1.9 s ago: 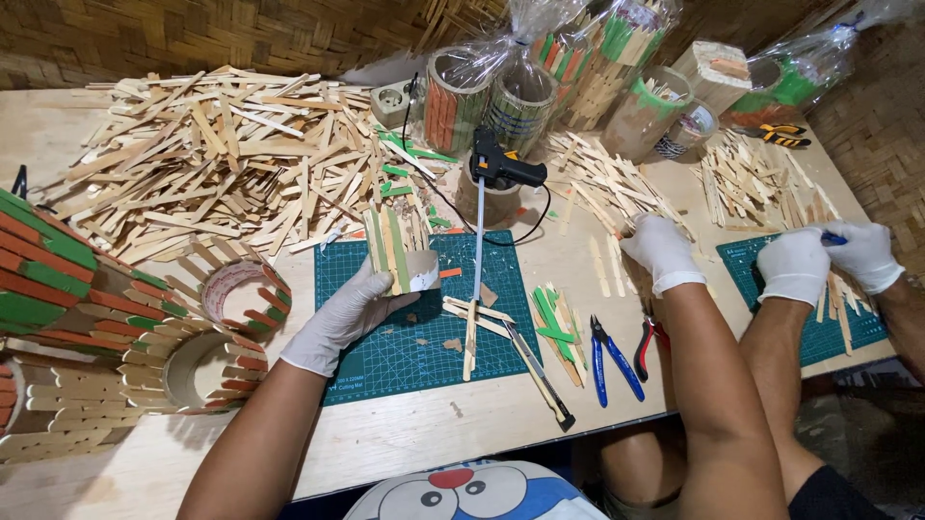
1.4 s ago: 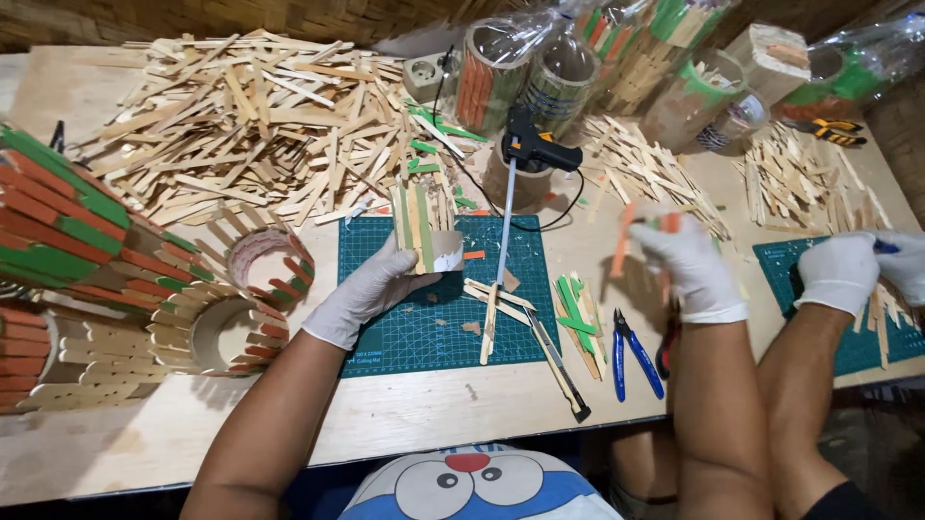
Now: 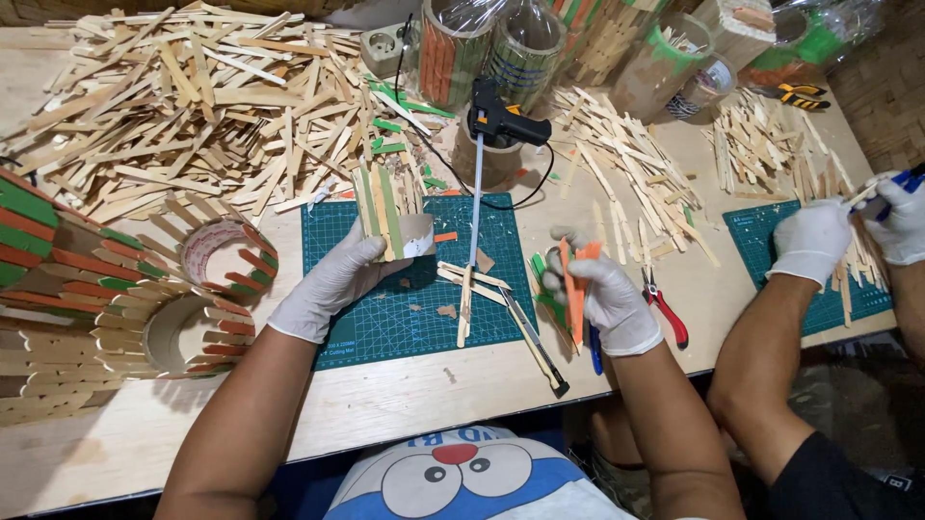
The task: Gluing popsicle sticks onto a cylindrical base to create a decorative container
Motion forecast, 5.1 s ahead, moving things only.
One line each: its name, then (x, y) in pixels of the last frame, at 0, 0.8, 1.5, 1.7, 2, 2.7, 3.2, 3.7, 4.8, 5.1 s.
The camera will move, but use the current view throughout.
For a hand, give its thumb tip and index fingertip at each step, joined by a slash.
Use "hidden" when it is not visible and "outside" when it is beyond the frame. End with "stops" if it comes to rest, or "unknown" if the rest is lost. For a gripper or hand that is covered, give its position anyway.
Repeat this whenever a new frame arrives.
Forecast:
cardboard cylinder with glued green and plain sticks: (396, 217) (397, 218) (379, 207) (376, 206) (379, 208) (380, 211) (384, 212) (377, 208) (382, 213) (387, 211)
bunch of orange, green and plain stick pieces: (577, 282) (601, 216) (568, 218) (557, 220) (573, 206) (582, 199) (516, 97) (535, 224) (462, 237) (550, 227)
short orange stick piece: (445, 237) (445, 237) (445, 237) (445, 237) (445, 237) (445, 237) (445, 237) (445, 237) (507, 249) (524, 253)
left hand: (387, 239)/(384, 193) (385, 237)/(384, 194) (352, 217)/(377, 199) (352, 215)/(377, 202) (354, 215)/(381, 203) (355, 217)/(381, 202) (356, 228)/(391, 213) (354, 228)/(378, 205) (358, 232)/(388, 214) (360, 229)/(392, 212)
right hand: (565, 265)/(554, 228) (592, 189)/(660, 146) (556, 225)/(555, 217) (550, 240)/(554, 227) (560, 228)/(552, 215) (555, 228)/(555, 207) (488, 124)/(491, 68) (530, 233)/(504, 215) (471, 248)/(464, 243) (549, 250)/(544, 238)

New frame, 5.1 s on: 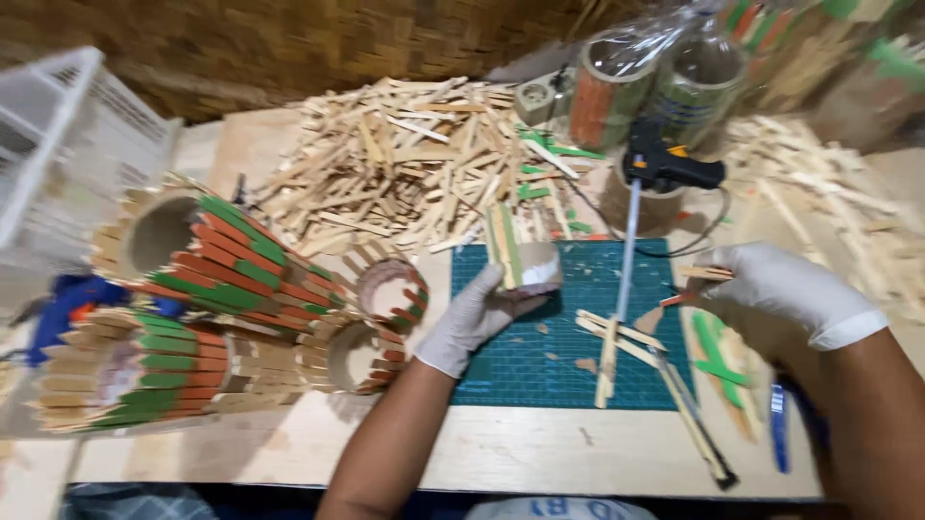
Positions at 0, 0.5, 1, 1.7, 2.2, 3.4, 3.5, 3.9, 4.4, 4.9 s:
cardboard cylinder with glued green and plain sticks: (523, 253) (527, 252) (523, 249) (524, 251) (512, 254) (528, 248) (526, 249) (532, 246) (537, 241) (538, 241)
bunch of orange, green and plain stick pieces: (705, 274) (708, 129) (794, 285) (851, 240) (891, 208) hidden hidden hidden hidden hidden
left hand: (498, 269)/(528, 253) (506, 258)/(529, 246) (500, 253)/(521, 244) (501, 259)/(531, 253) (491, 260)/(517, 259) (509, 264)/(527, 247) (509, 266)/(528, 249) (513, 263)/(533, 248) (514, 257)/(531, 230) (522, 260)/(519, 229)
right hand: (704, 300)/(697, 285) (708, 116)/(670, 115) (791, 242)/(797, 262) (873, 234)/(922, 183) (857, 229)/(883, 196) (831, 172)/(843, 150) (846, 166)/(844, 149) (865, 155)/(870, 136) (877, 160)/(883, 153) (739, 225)/(739, 219)

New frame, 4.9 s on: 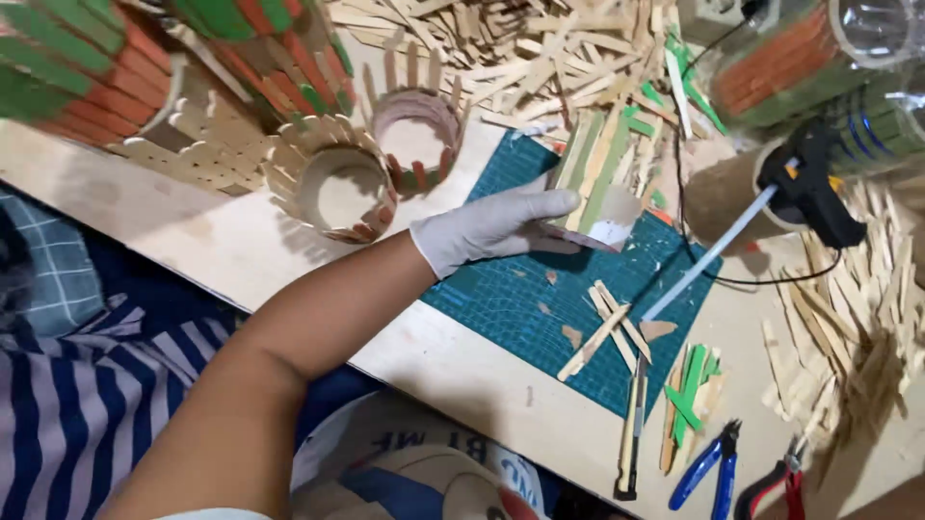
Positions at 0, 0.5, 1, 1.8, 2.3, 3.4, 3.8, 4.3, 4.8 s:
cardboard cylinder with glued green and plain sticks: (597, 188) (609, 166) (592, 182) (596, 182) (599, 185) (590, 185) (581, 184) (577, 177) (581, 175)
bunch of orange, green and plain stick pieces: hidden (871, 452) (759, 439) outside outside outside outside outside hidden
left hand: (571, 199)/(582, 161) (576, 181)/(610, 171) (563, 191)/(597, 191) (573, 192)/(591, 168) (568, 196)/(591, 168) (561, 190)/(587, 171) (552, 189)/(577, 172) (546, 180)/(571, 162) (554, 183)/(577, 177)
right hand: (779, 287)/(782, 281) (816, 421)/(829, 387) (711, 423)/(750, 398) (801, 344)/(854, 304) (909, 287)/outside (830, 216)/(877, 213) outside (919, 302)/outside (913, 255)/(899, 246)

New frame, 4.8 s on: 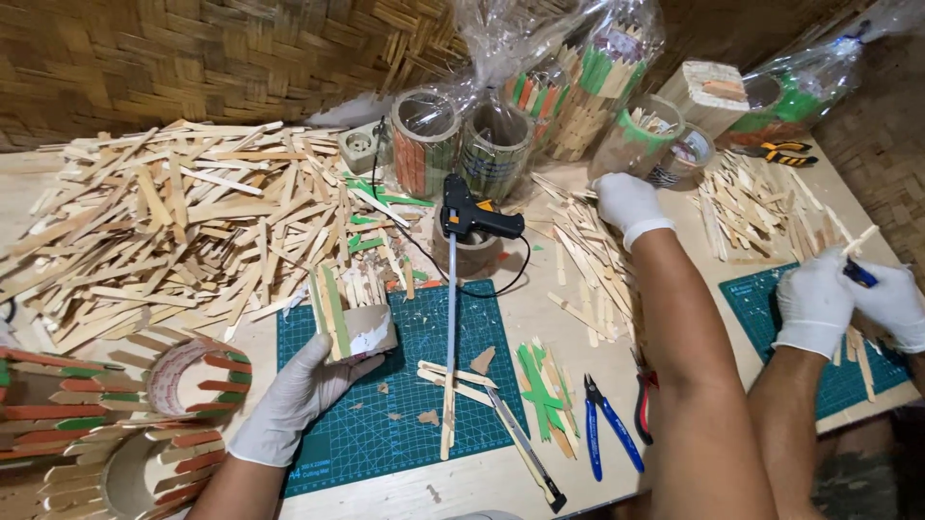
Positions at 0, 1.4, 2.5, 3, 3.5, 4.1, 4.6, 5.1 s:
cardboard cylinder with glued green and plain sticks: (354, 312) (348, 315) (360, 321) (355, 336) (367, 317) (374, 326) (359, 329) (359, 328)
bunch of orange, green and plain stick pieces: hidden (685, 314) (628, 413) (599, 377) (672, 376) (796, 376) (721, 403) (709, 316)
left hand: (330, 337)/(358, 312) (321, 342)/(345, 309) (334, 349)/(357, 312) (339, 352)/(347, 319) (351, 350)/(347, 309) (349, 357)/(374, 317) (331, 357)/(358, 317) (332, 359)/(357, 315)
right hand: (607, 197)/(600, 196) (693, 280)/(668, 266) (625, 399)/(606, 349) (559, 380)/(527, 343) unknown

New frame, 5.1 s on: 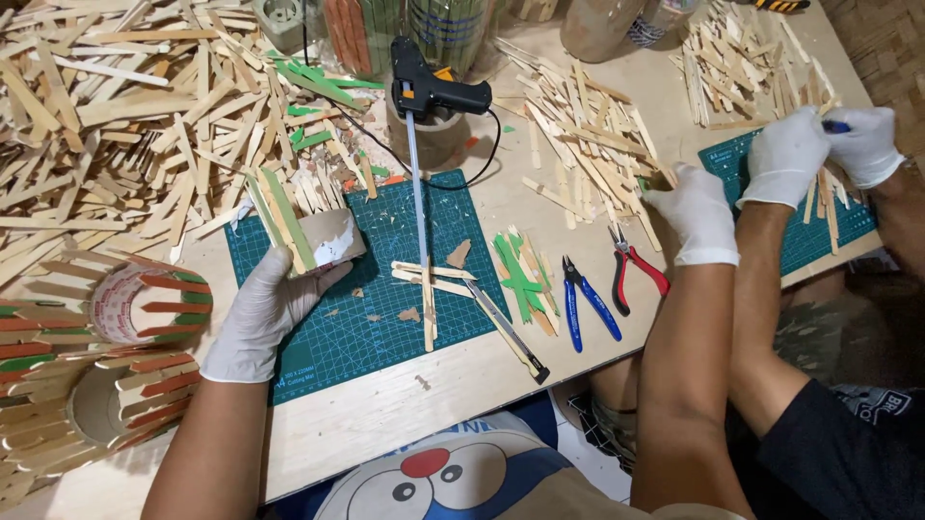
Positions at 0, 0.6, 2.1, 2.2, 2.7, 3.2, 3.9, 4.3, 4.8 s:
bunch of orange, green and plain stick pieces: (666, 175) (679, 163) (622, 215) (630, 194) (654, 127) (662, 114) (664, 125) (587, 57) (487, 87)
right hand: (642, 192)/(665, 171) (670, 190)/(686, 178) (610, 223)/(592, 198) (619, 209)/(601, 179) (631, 151)/(626, 128) (637, 134)/(631, 122) (646, 144)/(658, 130) (564, 81)/(558, 49) (492, 100)/(477, 77)

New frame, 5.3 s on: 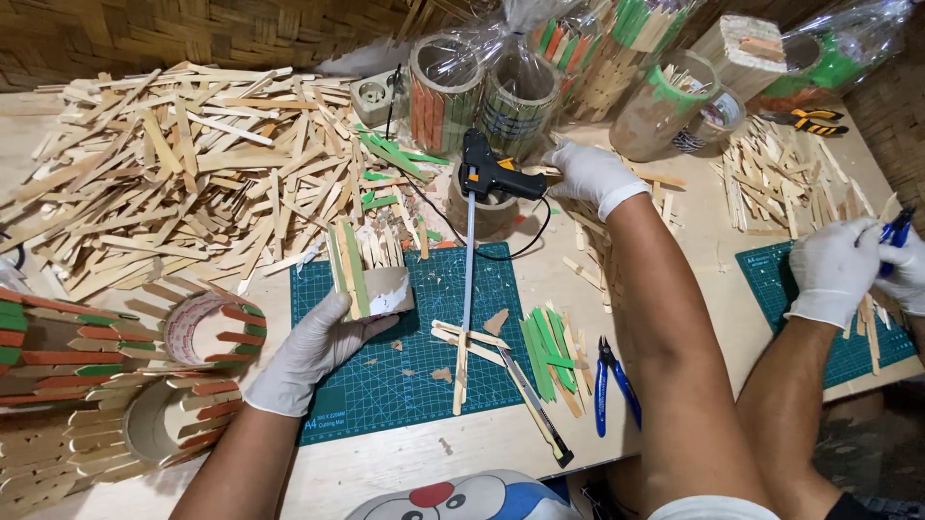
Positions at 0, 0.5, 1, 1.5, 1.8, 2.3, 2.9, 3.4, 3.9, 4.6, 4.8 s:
bunch of orange, green and plain stick pieces: (551, 175) (550, 178) (549, 179) (585, 150) (661, 118) (679, 173) (575, 150) (676, 94) (598, 151) (582, 156) (585, 155)
right hand: (546, 192)/(541, 164) (552, 197)/(547, 175) (551, 196)/(546, 177) (571, 177)/(570, 158) (627, 136)/(635, 126) (660, 189)/(655, 168) (575, 167)/(570, 144) (645, 120)/(652, 103) (604, 163)/(598, 148) (580, 178)/(572, 158) (576, 179)/(572, 158)

